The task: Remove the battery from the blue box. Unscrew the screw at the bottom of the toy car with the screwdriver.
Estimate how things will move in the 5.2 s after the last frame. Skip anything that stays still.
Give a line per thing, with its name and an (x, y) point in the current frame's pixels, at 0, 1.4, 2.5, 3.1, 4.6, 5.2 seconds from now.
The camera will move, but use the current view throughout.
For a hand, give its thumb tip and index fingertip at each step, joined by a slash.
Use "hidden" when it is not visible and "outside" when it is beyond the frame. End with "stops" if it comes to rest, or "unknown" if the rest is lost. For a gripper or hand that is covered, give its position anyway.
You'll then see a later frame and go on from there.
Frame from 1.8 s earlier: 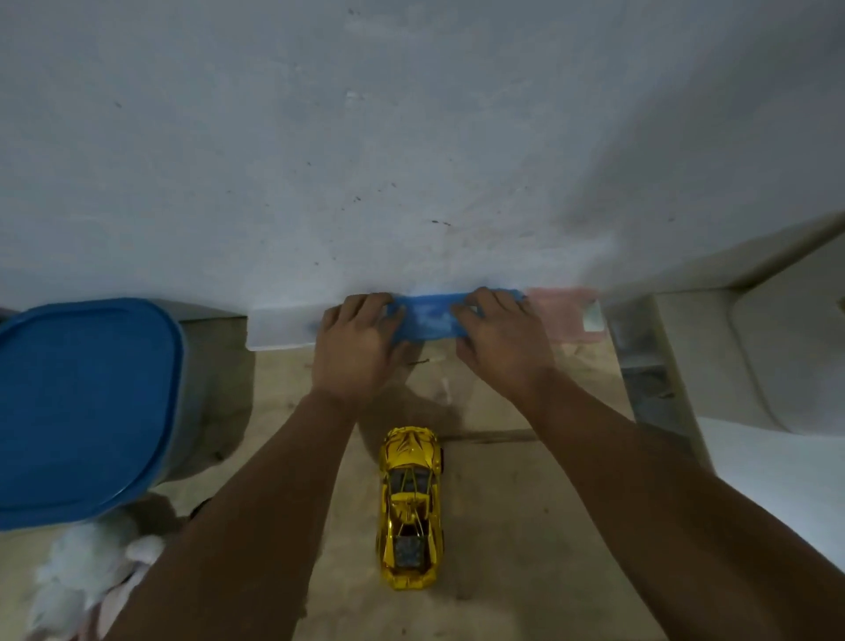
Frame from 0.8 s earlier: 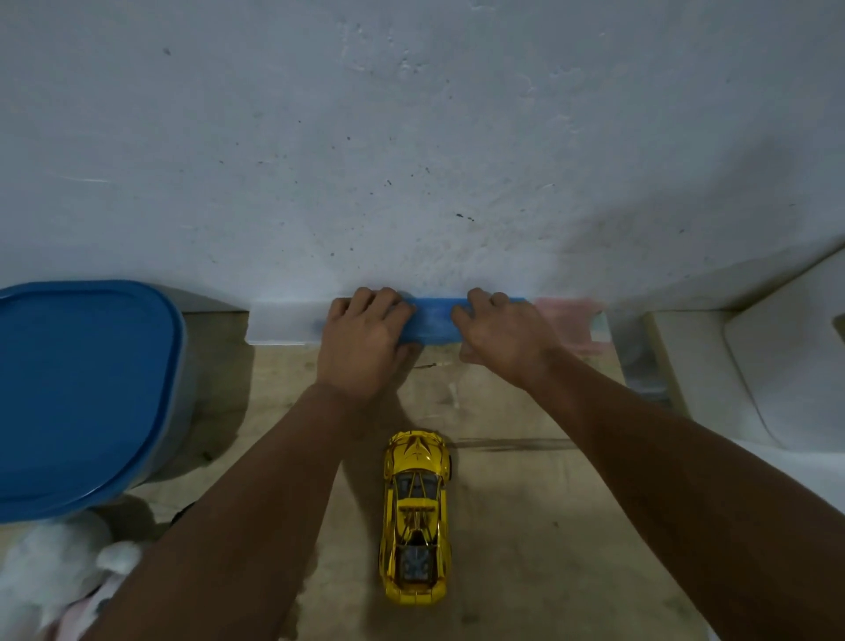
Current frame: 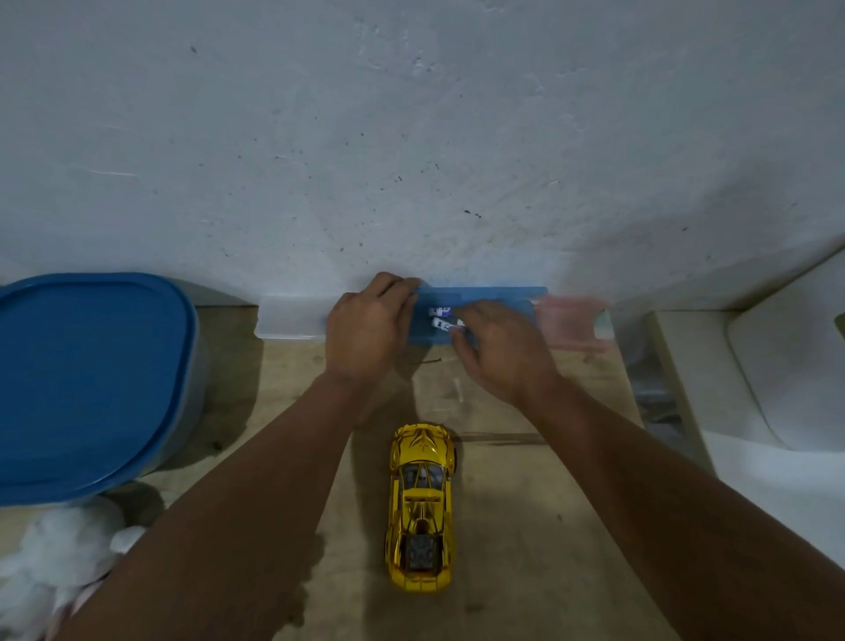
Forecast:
bunch of white and blue batteries: (445, 319) (450, 326) (482, 364) (485, 355) stops
left hand: (407, 292)/(410, 278) (397, 298)/(405, 281) (419, 349)/(418, 313) (408, 348)/(417, 318) (329, 379)/(307, 333) (284, 351)/(259, 313)
right hand: (456, 331)/(457, 316) (432, 334)/(448, 327) (481, 382)/(490, 356) (484, 352)/(484, 324) (427, 387)/(418, 366) (343, 352)/(332, 322)

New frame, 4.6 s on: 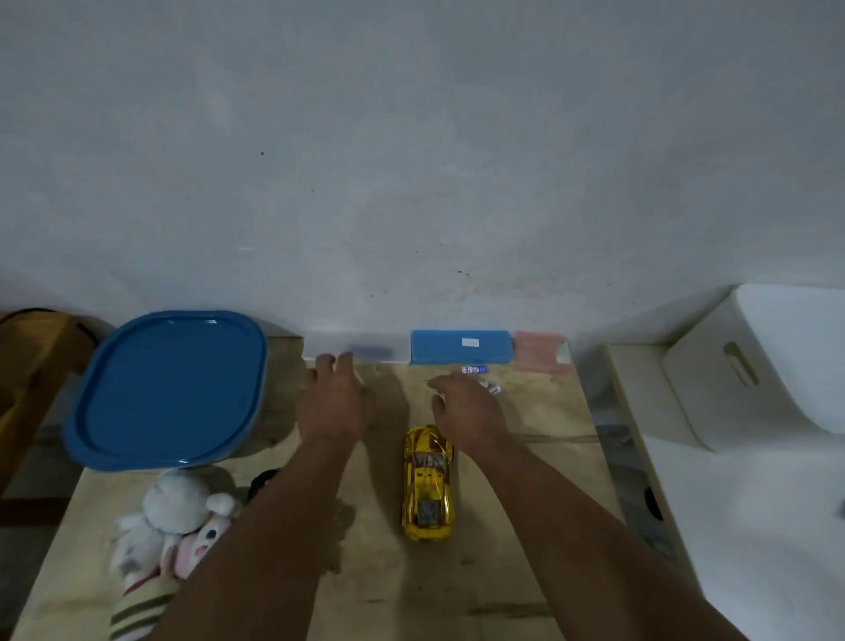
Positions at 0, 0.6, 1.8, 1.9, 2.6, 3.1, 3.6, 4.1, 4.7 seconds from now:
gold toy car: (428, 482) (428, 482) (428, 482) (428, 482) (428, 482) (428, 482) (434, 481) (427, 471) (376, 468)
black-handled screwdriver: hidden hidden (359, 354) (355, 354) (354, 367) (373, 352) (479, 425) (475, 434) hidden
left hand: (364, 388)/(348, 355) (326, 370)/(308, 342) (324, 355)/(304, 339) (322, 355)/(300, 338) (324, 364)/(299, 325) (330, 367)/(307, 333) (461, 455)/(406, 415) (457, 484)/(403, 420) (368, 439)/(415, 437)
right hand: (435, 394)/(428, 380) (371, 371)/(363, 349) (380, 329)/(382, 330) (372, 343)/(373, 342) (359, 360)/(357, 359) (372, 357)/(370, 349) (480, 432)/(481, 431) (474, 444)/(483, 434) (410, 467)/(406, 434)

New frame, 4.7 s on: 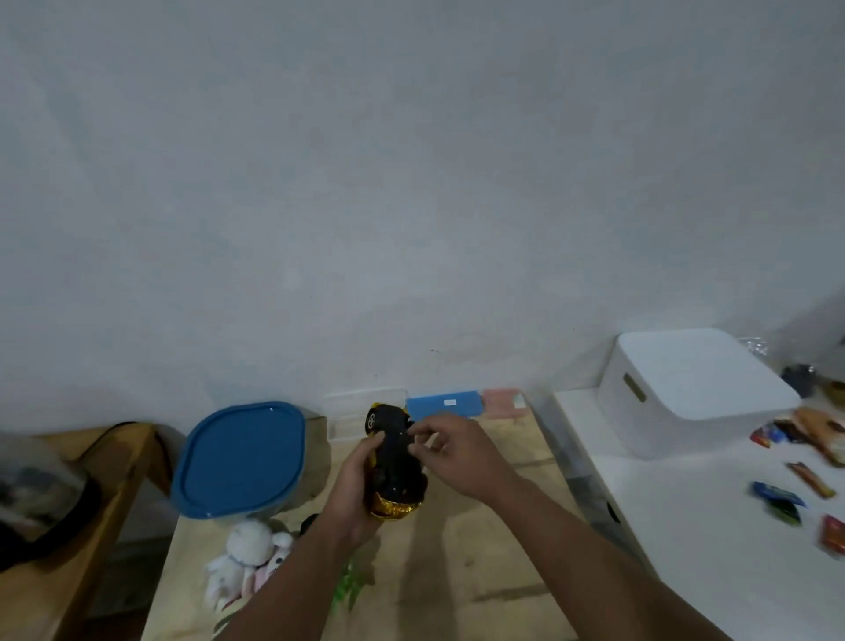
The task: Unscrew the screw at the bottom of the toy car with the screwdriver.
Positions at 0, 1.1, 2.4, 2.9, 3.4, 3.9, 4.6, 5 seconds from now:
gold toy car: (393, 460) (410, 476) (448, 448) (410, 466) (384, 486) (362, 400) (356, 399) (356, 404)
black-handled screwdriver: hidden (471, 476) (471, 476) (462, 442) (459, 471) (419, 388) (411, 390) (406, 389)
black battery cover: hidden hidden hidden (414, 459) (386, 479) (363, 399) stops
left hand: (388, 437)/(413, 441) (412, 436)/(433, 437) (449, 418)/(448, 413) (397, 442)/(396, 444) (377, 461)/(385, 459) (351, 383)/(367, 374) (343, 385)/(361, 373) (345, 390)/(368, 375)
right hand: (412, 448)/(408, 433) (425, 479)/(422, 435) (463, 444)/(453, 417) (473, 433)/(469, 426) (459, 468)/(462, 466) (413, 389)/(400, 385) (402, 392)/(391, 387) (402, 392)/(389, 384)

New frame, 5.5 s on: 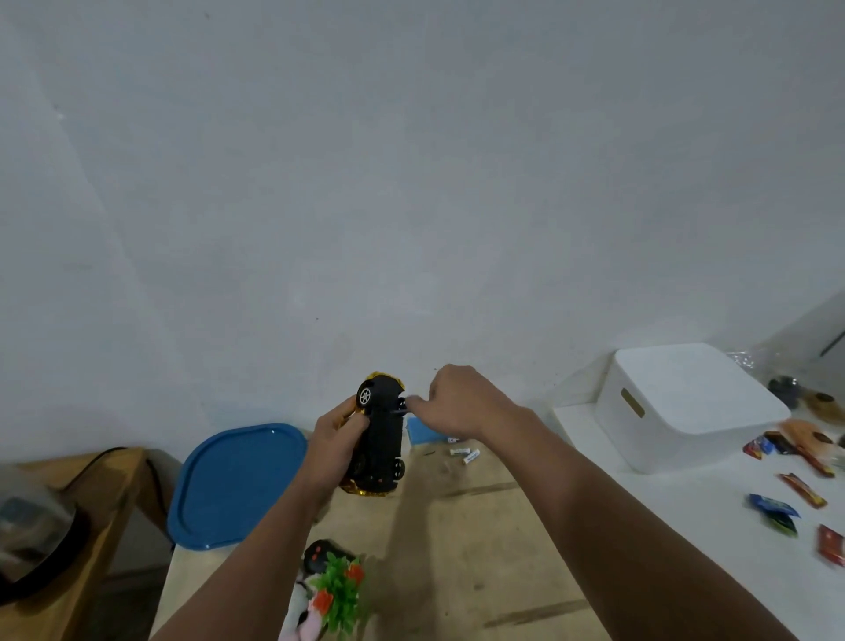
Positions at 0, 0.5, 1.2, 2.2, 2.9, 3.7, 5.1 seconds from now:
gold toy car: (378, 434) (374, 422) (377, 436) (378, 437) (380, 442) (380, 436) (406, 449)
black-handled screwdriver: (405, 404) (405, 401) (404, 405) (406, 406) (406, 406) (411, 396) (473, 490)
black battery cover: (383, 432) (379, 422) (382, 435) (382, 436) (384, 438) (383, 432) (407, 445)
left hand: (369, 417)/(390, 408) (362, 406)/(385, 397) (363, 418)/(386, 414) (363, 420)/(386, 416) (364, 421)/(384, 426) (360, 420)/(382, 423) (391, 433)/(406, 437)
right hand: (413, 401)/(450, 415) (411, 395)/(434, 414) (406, 399)/(440, 404) (409, 398)/(443, 404) (409, 407)/(431, 406) (414, 392)/(429, 398) (478, 491)/(476, 487)

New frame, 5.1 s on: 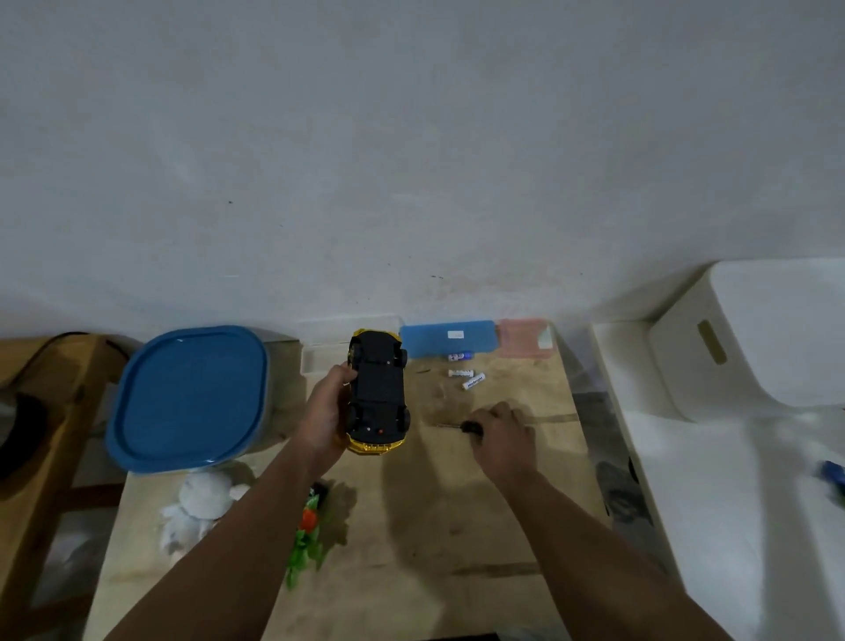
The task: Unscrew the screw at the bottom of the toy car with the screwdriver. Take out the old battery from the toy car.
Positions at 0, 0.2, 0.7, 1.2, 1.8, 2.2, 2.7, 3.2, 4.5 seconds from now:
gold toy car: (376, 391) (384, 392) (390, 407) (401, 408) (395, 413) (372, 429) (390, 445) (390, 444) (402, 433)
black battery cover: (379, 386) (388, 387) (394, 402) (405, 404) (407, 379) (454, 420) (443, 488) stops
blue and white AA battery: hidden hidden hidden hidden (397, 398) (372, 414) (390, 434) (391, 434) (404, 422)
blue and white AA battery: hidden hidden hidden hidden (397, 409) (372, 424) (390, 444) (390, 443) (403, 431)
blue and white AA battery: hidden hidden hidden hidden (396, 419) (373, 435) (389, 453) (391, 453) (404, 441)
left hand: (355, 372)/(382, 372) (362, 377)/(390, 376) (375, 384)/(402, 389) (382, 388)/(410, 392) (381, 384)/(406, 390) (353, 414)/(367, 407) (373, 434)/(378, 417) (376, 433)/(381, 417) (388, 420)/(388, 405)
right hand: (473, 430)/(473, 421) (473, 433)/(474, 417) (429, 348)/(415, 345) (420, 379)/(409, 373) (429, 361)/(421, 358) (474, 407)/(466, 407) (454, 471)/(447, 471) (450, 467)/(441, 464) (425, 428)/(420, 420)

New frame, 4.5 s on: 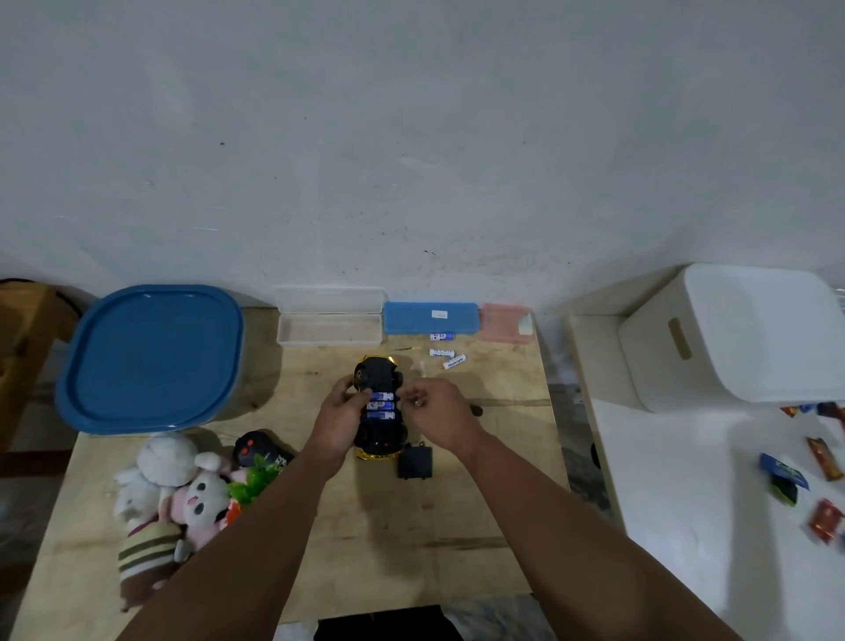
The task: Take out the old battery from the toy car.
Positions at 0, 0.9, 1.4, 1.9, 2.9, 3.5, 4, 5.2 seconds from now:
gold toy car: (379, 407) (390, 395) (387, 406) (347, 396) (275, 443) (286, 385) (304, 399) (357, 412)
blue and white AA battery: (382, 397) (393, 386) (394, 392) (424, 391) hidden (385, 388) (366, 403) (451, 406)
blue and white AA battery: (380, 406) (392, 395) (389, 406) (349, 391) (275, 437) (387, 394) hidden (453, 413)
blue and white AA battery: (380, 415) (392, 404) (387, 416) (347, 402) (289, 421) (288, 389) (308, 413) (448, 417)
left hand: (365, 393)/(367, 378) (379, 376)/(376, 358) (382, 385)/(392, 363) (329, 365)/(349, 360) (298, 398)/(324, 415) (276, 363)/(291, 352) (292, 352)/(321, 355) (355, 381)/(348, 390)
right hand: (403, 403)/(399, 395) (396, 383)/(401, 387) (401, 387)/(402, 396) (416, 377)/(411, 364) (280, 455)/(281, 431) (386, 375)/(366, 369) (333, 400)/(322, 421) (443, 383)/(444, 395)

